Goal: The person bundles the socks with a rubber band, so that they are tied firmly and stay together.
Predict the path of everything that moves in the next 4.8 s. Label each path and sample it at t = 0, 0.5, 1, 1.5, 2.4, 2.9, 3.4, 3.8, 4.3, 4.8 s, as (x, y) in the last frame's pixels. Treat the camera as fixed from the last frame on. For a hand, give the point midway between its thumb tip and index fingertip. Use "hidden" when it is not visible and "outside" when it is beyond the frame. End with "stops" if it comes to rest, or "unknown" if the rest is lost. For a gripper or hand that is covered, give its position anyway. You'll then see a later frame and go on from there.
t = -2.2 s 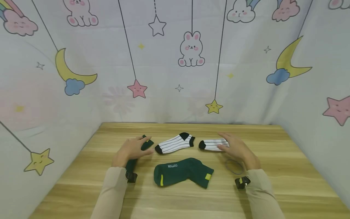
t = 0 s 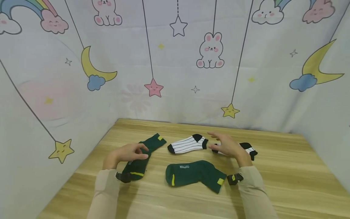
left hand: (146, 153) (142, 154) (137, 159) (135, 161) (130, 164) stops
right hand: (204, 138) (200, 137) (194, 137) (187, 138) (169, 137) (160, 139) (156, 140) stops

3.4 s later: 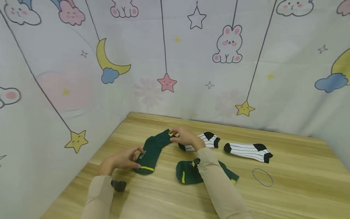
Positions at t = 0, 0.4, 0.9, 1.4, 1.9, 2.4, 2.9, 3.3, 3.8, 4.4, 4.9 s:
dark green sock with yellow marks: (153, 149) (152, 149) (152, 149) (153, 150) (157, 149) (161, 148) (165, 146) (170, 145) (176, 143) (184, 143) (192, 143)
left hand: (140, 159) (140, 161) (141, 161) (141, 160) (142, 154) (145, 151) (147, 148) (151, 145) (156, 143) (162, 143) (168, 143)
right hand: (167, 136) (166, 136) (167, 137) (167, 134) (171, 132) (177, 133) (183, 132) (188, 130) (198, 126) (208, 128) (214, 133)

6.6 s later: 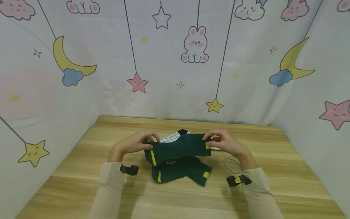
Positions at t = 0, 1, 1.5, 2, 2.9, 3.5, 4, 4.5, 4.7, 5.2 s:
dark green sock with yellow marks: (178, 148) (179, 161) (179, 166) (180, 168) (184, 164) (183, 164) (183, 164) (183, 164) stops
dark green sock with yellow marks: (182, 168) (182, 168) (182, 168) (179, 179) (185, 173) hidden hidden hidden hidden hidden
left hand: (154, 144) (154, 153) (155, 157) (156, 161) (160, 161) (159, 162) (159, 163) (160, 160) (160, 158) (160, 151)
right hand: (202, 141) (203, 156) (204, 160) (205, 166) (209, 164) (208, 165) (208, 165) (208, 163) (207, 160) (203, 150)

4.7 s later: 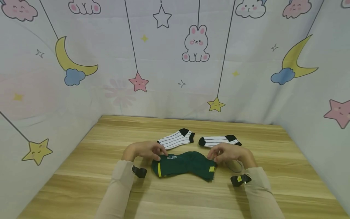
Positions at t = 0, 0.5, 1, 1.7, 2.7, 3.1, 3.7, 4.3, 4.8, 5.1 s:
left hand: (161, 157) (161, 150) (161, 146) (159, 143) (159, 144) (159, 145) (158, 148) (158, 148) (159, 144) (160, 142)
right hand: (208, 159) (204, 149) (201, 142) (196, 134) (190, 134) (189, 137) (189, 138) (190, 138) (190, 134) (190, 132)

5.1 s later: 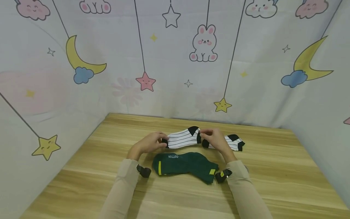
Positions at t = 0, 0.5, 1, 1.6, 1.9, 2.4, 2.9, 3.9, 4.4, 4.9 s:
white striped sock with black heel and toe: (182, 139) (183, 137) (185, 138) (187, 140) (187, 141) (189, 146) (189, 155) (192, 163) stops
left hand: (165, 141) (167, 139) (167, 138) (168, 138) (169, 138) (170, 141) (170, 147) (173, 156) (171, 157) (171, 158)
right hand: (196, 133) (198, 132) (200, 133) (204, 134) (205, 137) (209, 142) (209, 152) (212, 163) (213, 164) (213, 166)

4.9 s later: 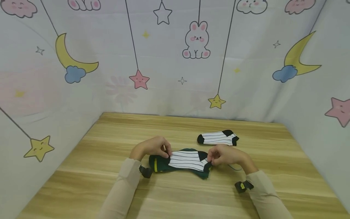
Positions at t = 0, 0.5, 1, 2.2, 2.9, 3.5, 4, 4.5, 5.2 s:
left hand: (166, 156) (168, 154) (172, 150) (189, 143) (194, 142) (200, 144) stops
right hand: (208, 162) (208, 159) (212, 153) (224, 135) (229, 136) (227, 136) (226, 141) (228, 141) (228, 138)

